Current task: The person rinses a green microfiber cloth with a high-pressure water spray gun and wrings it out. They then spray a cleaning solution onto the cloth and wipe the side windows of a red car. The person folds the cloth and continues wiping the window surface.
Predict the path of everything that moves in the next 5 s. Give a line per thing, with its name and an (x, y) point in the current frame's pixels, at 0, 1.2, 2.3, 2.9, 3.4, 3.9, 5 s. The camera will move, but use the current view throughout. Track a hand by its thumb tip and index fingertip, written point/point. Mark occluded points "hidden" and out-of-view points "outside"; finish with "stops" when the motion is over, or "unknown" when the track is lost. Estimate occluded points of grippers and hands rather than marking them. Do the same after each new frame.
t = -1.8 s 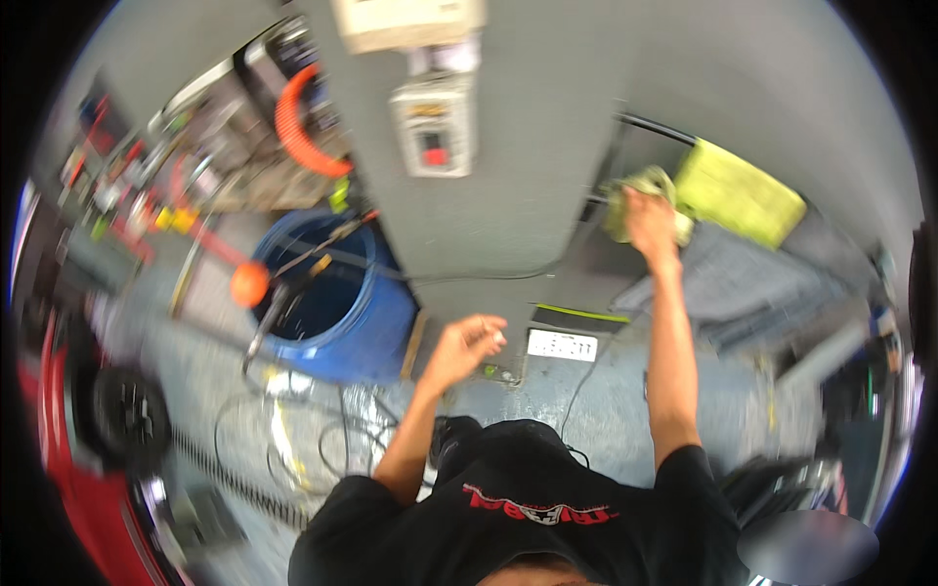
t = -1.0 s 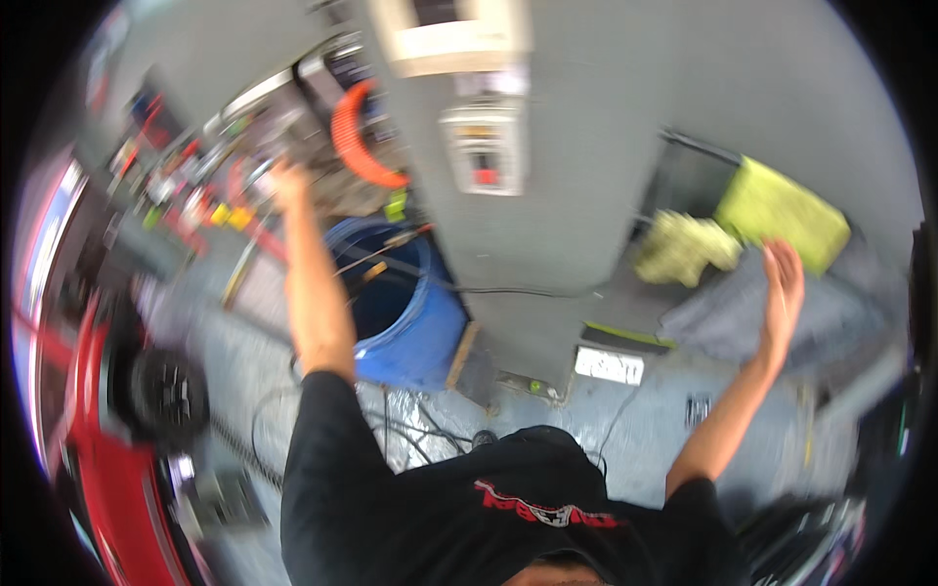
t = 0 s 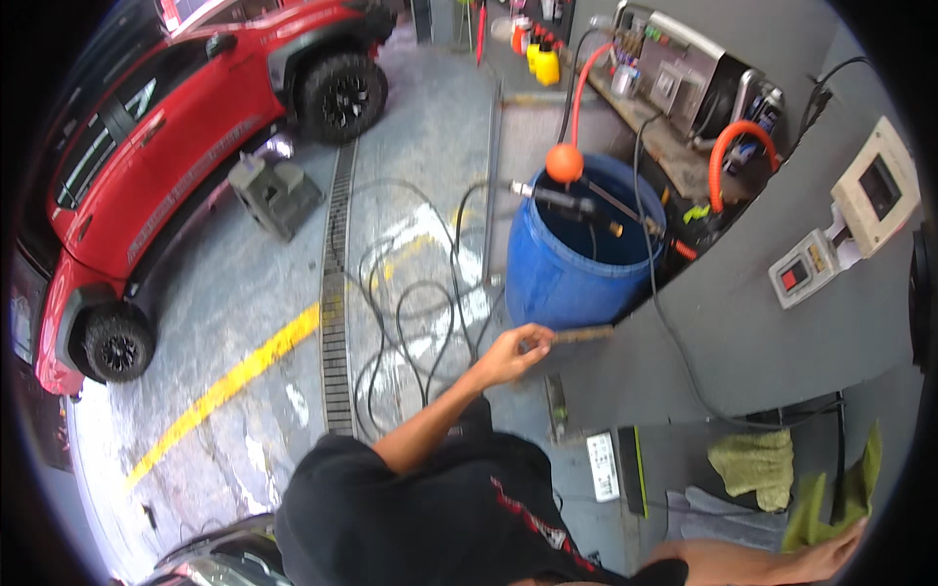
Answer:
lime green microfiber cloth: (832, 505) (277, 230) (215, 146) (194, 153) (207, 136) (218, 120) (229, 142)
left hand: (550, 350)/(554, 338) (231, 280)/(259, 251) (184, 176)/(183, 167) (177, 162)/(179, 165) (210, 142)/(210, 140) (219, 129)/(211, 118) (225, 146)/(234, 147)
right hand: (816, 492)/(829, 482) (356, 155)/(353, 160) (254, 110)/(255, 100) (215, 128)/(219, 126) (210, 139)/(211, 140) (224, 119)/(224, 120) (239, 133)/(241, 137)

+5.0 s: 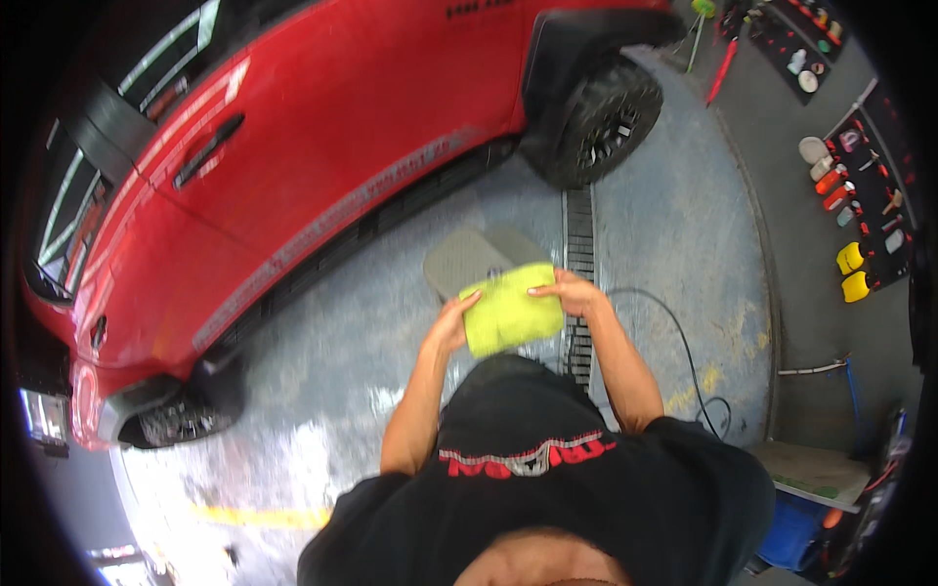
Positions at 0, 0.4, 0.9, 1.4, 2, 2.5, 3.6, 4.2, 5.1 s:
lime green microfiber cloth: (511, 308) (503, 282) (485, 268) (491, 345) (550, 317) (545, 270) (498, 219) (444, 218) (159, 81)
small purple spray bottle: (494, 274) (494, 274) (494, 274) (494, 274) (494, 274) (500, 262) (454, 196) (383, 210) (262, 350)
left hand: (471, 284)/(488, 279) (466, 283)/(471, 262) (428, 248)/(430, 225) (475, 325)/(471, 275) (503, 300)/(484, 280) (505, 273)/(495, 253) (444, 213)/(448, 184) (396, 222)/(376, 200) (273, 346)/(262, 345)
right hand: (533, 278)/(522, 270) (531, 277)/(518, 252) (543, 271)/(527, 273) (575, 331)/(519, 293) (561, 325)/(545, 307) (556, 267)/(537, 253) (520, 206)/(483, 200) (467, 205)/(443, 212) (137, 115)/(140, 75)

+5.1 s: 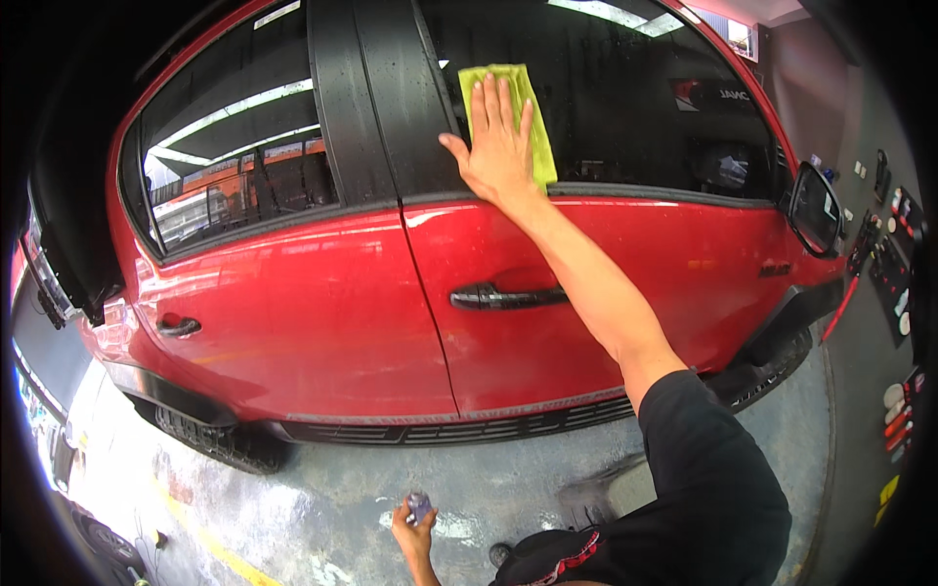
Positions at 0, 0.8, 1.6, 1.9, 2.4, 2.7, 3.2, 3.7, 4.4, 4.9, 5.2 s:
lime green microfiber cloth: (507, 125) (654, 40) outside (543, 2) (750, 145) (575, 11) (741, 134) (743, 128) (755, 183) (746, 130) (750, 160)
small purple spray bottle: (418, 508) (412, 482) (424, 504) (410, 500) (424, 496) (435, 481) (436, 484) (473, 463) (470, 477) (490, 456) (493, 457)
left hand: (435, 512)/(417, 501) (426, 488)/(411, 476) (433, 500)/(430, 493) (426, 492)/(423, 484) (428, 490)/(425, 480) (437, 485)/(431, 473) (432, 484)/(426, 475) (476, 465)/(477, 465) (474, 480)/(468, 473) (493, 459)/(489, 454) (493, 456)/(483, 448)
right hand: (444, 136)/(482, 84) (644, 24)/outside outside outside (745, 101)/(761, 111) outside (739, 100)/(746, 103) (740, 110)/(747, 92) (760, 150)/(776, 181) (753, 105)/(774, 136) (749, 120)/(771, 149)

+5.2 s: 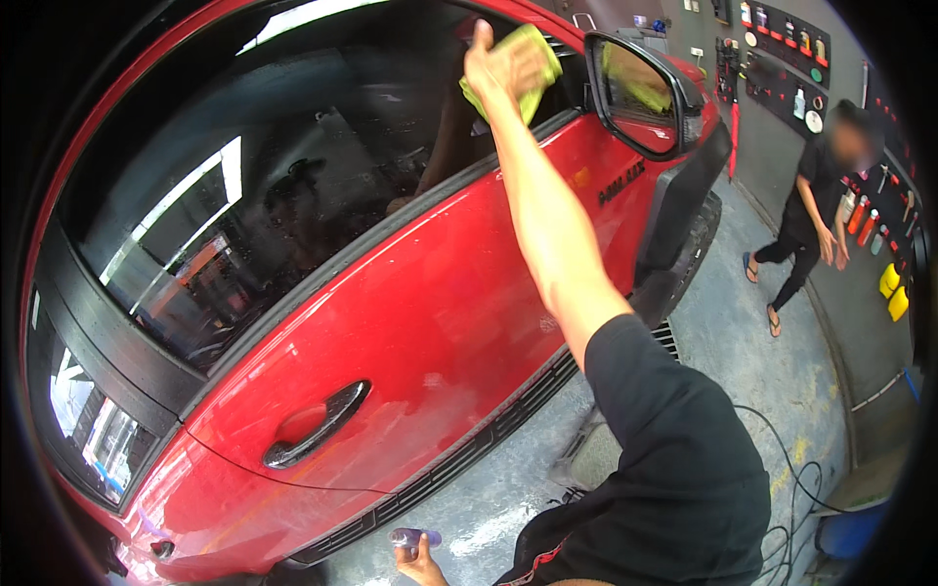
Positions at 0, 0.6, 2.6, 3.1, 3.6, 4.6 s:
lime green microfiber cloth: (513, 76) (265, 212) (487, 142) (342, 222) (131, 199) (114, 217)
small purple spray bottle: (415, 539) (402, 536) hidden (426, 538) (412, 578) (392, 582)
left hand: (415, 538)/(406, 533) (413, 537)/(400, 530) (427, 528)/(411, 521) (439, 536)/(424, 535) (425, 572)/(413, 573) (400, 580)/(389, 578)
right hand: (481, 31)/(538, 44) (246, 265)/(229, 204) (498, 160)/(468, 166) (354, 250)/(331, 263) (127, 233)/(110, 227) (107, 235)/(88, 220)

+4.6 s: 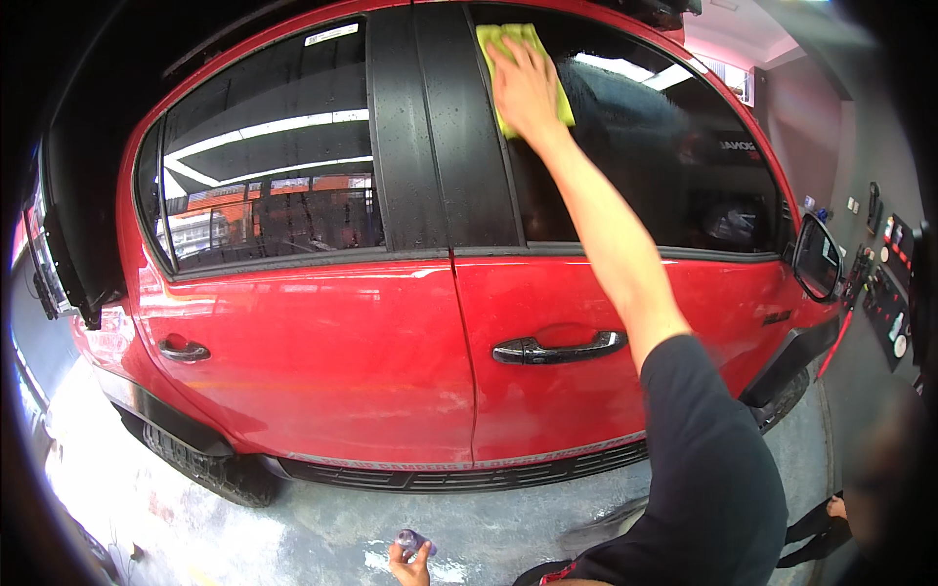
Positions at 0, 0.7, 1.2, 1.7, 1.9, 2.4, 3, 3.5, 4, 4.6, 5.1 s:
lime green microfiber cloth: (523, 78) (611, 67) (611, 68) (514, 50) (513, 69) (512, 50) (687, 102) (757, 207) (563, 57) (546, 193) (581, 120)
small purple spray bottle: (415, 545) (414, 547) (429, 542) (414, 560) (407, 560) (416, 563) (430, 539) (457, 544) (421, 555) (413, 553) (428, 540)
left hand: (426, 547)/(413, 539) (429, 547)/(412, 535) (425, 541)/(422, 537) (432, 566)/(416, 555) (431, 571)/(415, 558) (426, 566)/(413, 560) (447, 548)/(435, 541) (468, 546)/(455, 538) (437, 560)/(424, 554) (426, 556)/(413, 551) (429, 544)/(417, 532)
right hand: (501, 79)/(494, 52) (620, 51)/(616, 33) (593, 48)/(607, 37) (483, 36)/(474, 17) (482, 53)/(478, 33) (479, 42)/(481, 22) (675, 81)/(672, 65) (763, 182)/(769, 189) (523, 11)/(559, 22) (496, 188)/(509, 154) (544, 120)/(553, 89)

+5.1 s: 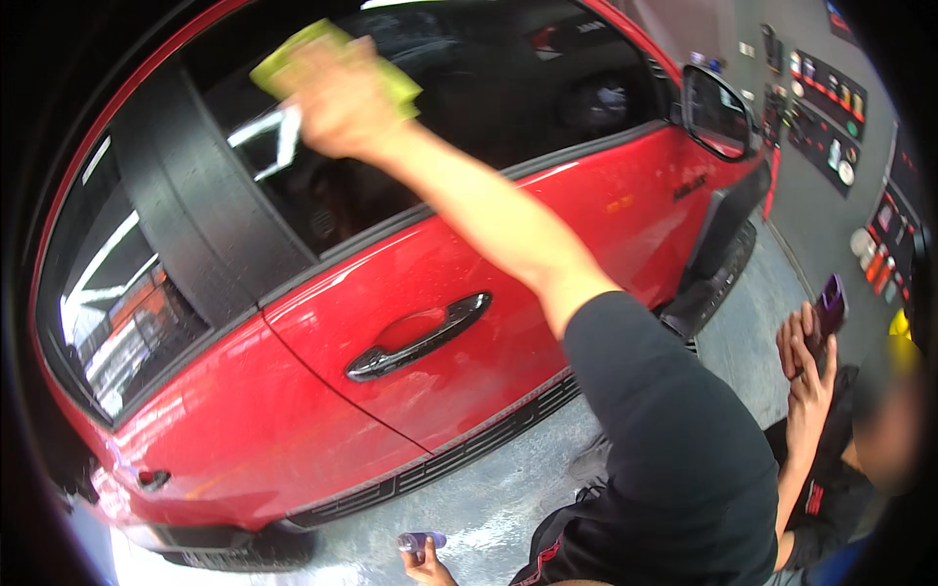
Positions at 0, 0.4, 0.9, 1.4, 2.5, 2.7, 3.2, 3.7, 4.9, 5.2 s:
lime green microfiber cloth: (334, 81) (586, 80) (428, 71) (567, 228) (474, 508) (473, 507) (438, 263) (441, 60) (374, 187) (309, 101)
small purple spray bottle: (421, 542) (433, 558) (424, 541) (401, 538) (397, 505) (393, 512) (390, 552) (400, 562) (429, 539) (425, 552)
left hand: (422, 546)/(408, 538) (439, 559)/(426, 552) (436, 540)/(420, 539) (418, 537)/(399, 534) (399, 521)/(384, 492) (405, 522)/(379, 495) (410, 550)/(381, 541) (419, 557)/(400, 553) (449, 537)/(430, 535) (440, 547)/(425, 546)
right hand: (291, 107)/(287, 69) (561, 50)/(581, 41) (410, 94)/(391, 61) (583, 200)/(561, 185) (475, 485)/(438, 492) (477, 484)/(441, 496) (447, 240)/(412, 195) (410, 67)/(409, 30) (374, 233)/(344, 223) (282, 137)/(267, 130)

